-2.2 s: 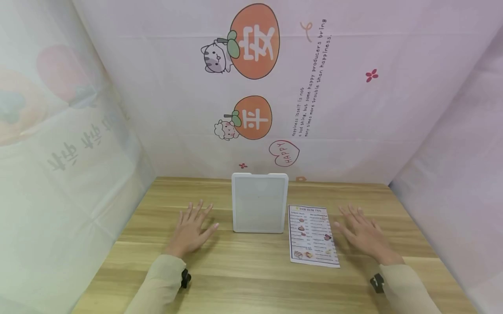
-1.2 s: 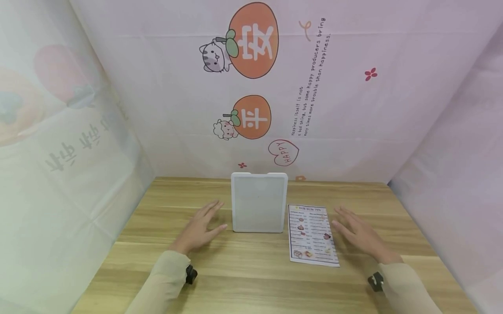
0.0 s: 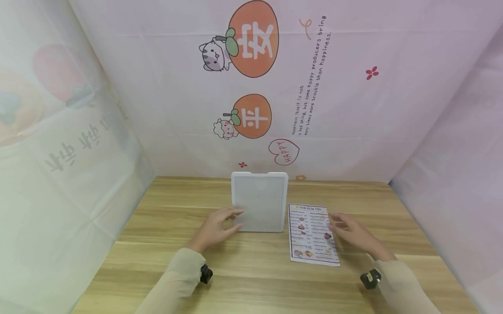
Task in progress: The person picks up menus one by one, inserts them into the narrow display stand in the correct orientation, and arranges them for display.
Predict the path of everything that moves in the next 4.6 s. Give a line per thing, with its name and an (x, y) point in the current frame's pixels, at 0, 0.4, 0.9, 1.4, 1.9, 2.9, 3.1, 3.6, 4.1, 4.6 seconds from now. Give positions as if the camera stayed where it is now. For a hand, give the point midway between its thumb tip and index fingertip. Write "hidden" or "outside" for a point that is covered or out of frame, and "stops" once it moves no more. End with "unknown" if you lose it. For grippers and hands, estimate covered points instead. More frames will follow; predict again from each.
left hand: (248, 220) (262, 222) (276, 222) (288, 226) (294, 229) (297, 230) (298, 229) (297, 229) (299, 230) (302, 227)

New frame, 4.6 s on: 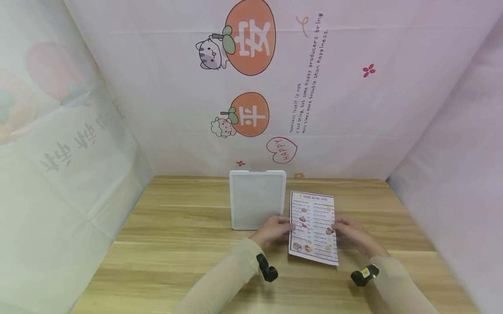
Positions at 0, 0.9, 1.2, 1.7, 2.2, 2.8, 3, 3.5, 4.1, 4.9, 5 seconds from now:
printed dim sum menu sheet: (313, 228) (313, 218) (314, 214) (312, 204) (308, 195) (298, 183) (295, 180) (287, 171) (277, 161) (269, 148) (268, 146)
left hand: (301, 225) (301, 213) (301, 210) (299, 203) (293, 193) (283, 183) (280, 180) (270, 172) (259, 160) (250, 149) (250, 147)
right hand: (336, 225) (336, 217) (336, 212) (336, 203) (331, 193) (323, 180) (320, 177) (312, 168) (302, 157) (296, 146) (296, 144)

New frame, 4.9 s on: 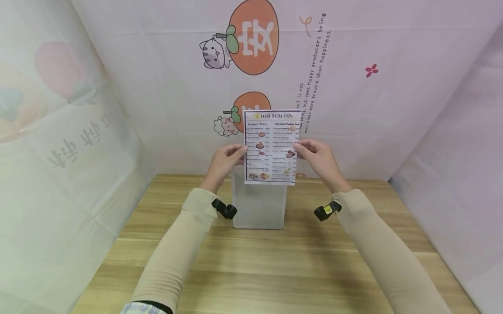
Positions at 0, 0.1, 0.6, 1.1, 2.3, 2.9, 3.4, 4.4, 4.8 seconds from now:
printed dim sum menu sheet: (271, 147) (270, 145) (269, 137) (267, 132) (265, 132) (267, 131) (267, 132) (261, 138) (260, 140)
left hand: (253, 148) (252, 146) (250, 139) (248, 134) (247, 136) (248, 135) (248, 136) (243, 140) (242, 143)
right hand: (298, 145) (298, 143) (297, 135) (295, 130) (294, 130) (295, 129) (295, 131) (289, 134) (287, 138)

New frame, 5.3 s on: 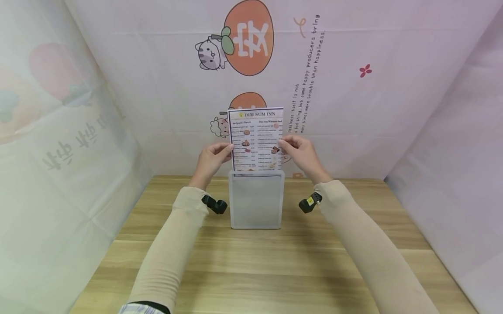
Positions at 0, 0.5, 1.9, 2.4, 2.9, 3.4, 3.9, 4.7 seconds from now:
printed dim sum menu sheet: (256, 144) (256, 146) (256, 159) (255, 162) (255, 165) stops
left hand: (239, 146) (238, 148) (238, 160) (238, 164) (238, 166) (238, 168) (238, 165) (237, 158)
right hand: (283, 141) (282, 145) (282, 157) (281, 162) stops

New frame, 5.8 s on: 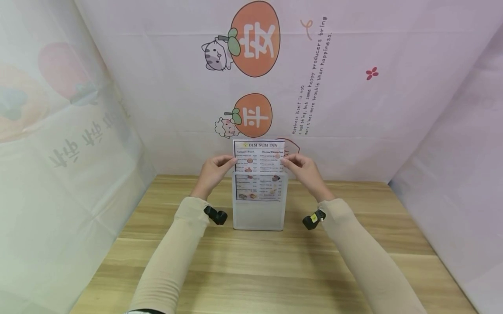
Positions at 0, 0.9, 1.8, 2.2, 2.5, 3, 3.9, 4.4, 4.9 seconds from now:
printed dim sum menu sheet: (259, 171) (260, 176) (259, 180) (259, 180) (259, 180) (259, 180) (259, 182) (259, 184) (259, 187)

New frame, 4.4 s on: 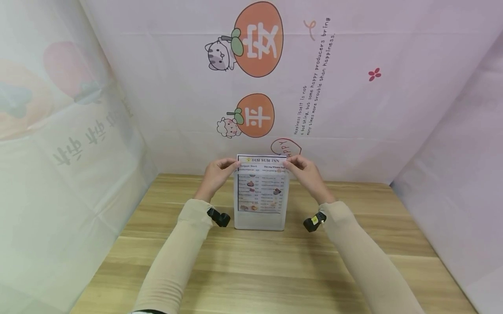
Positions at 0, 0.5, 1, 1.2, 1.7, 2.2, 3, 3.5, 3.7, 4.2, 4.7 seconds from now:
printed dim sum menu sheet: (261, 184) (261, 186) (261, 190) (261, 190) (261, 190) (261, 190) (261, 190) (261, 192) (261, 194) (261, 197) (261, 199)

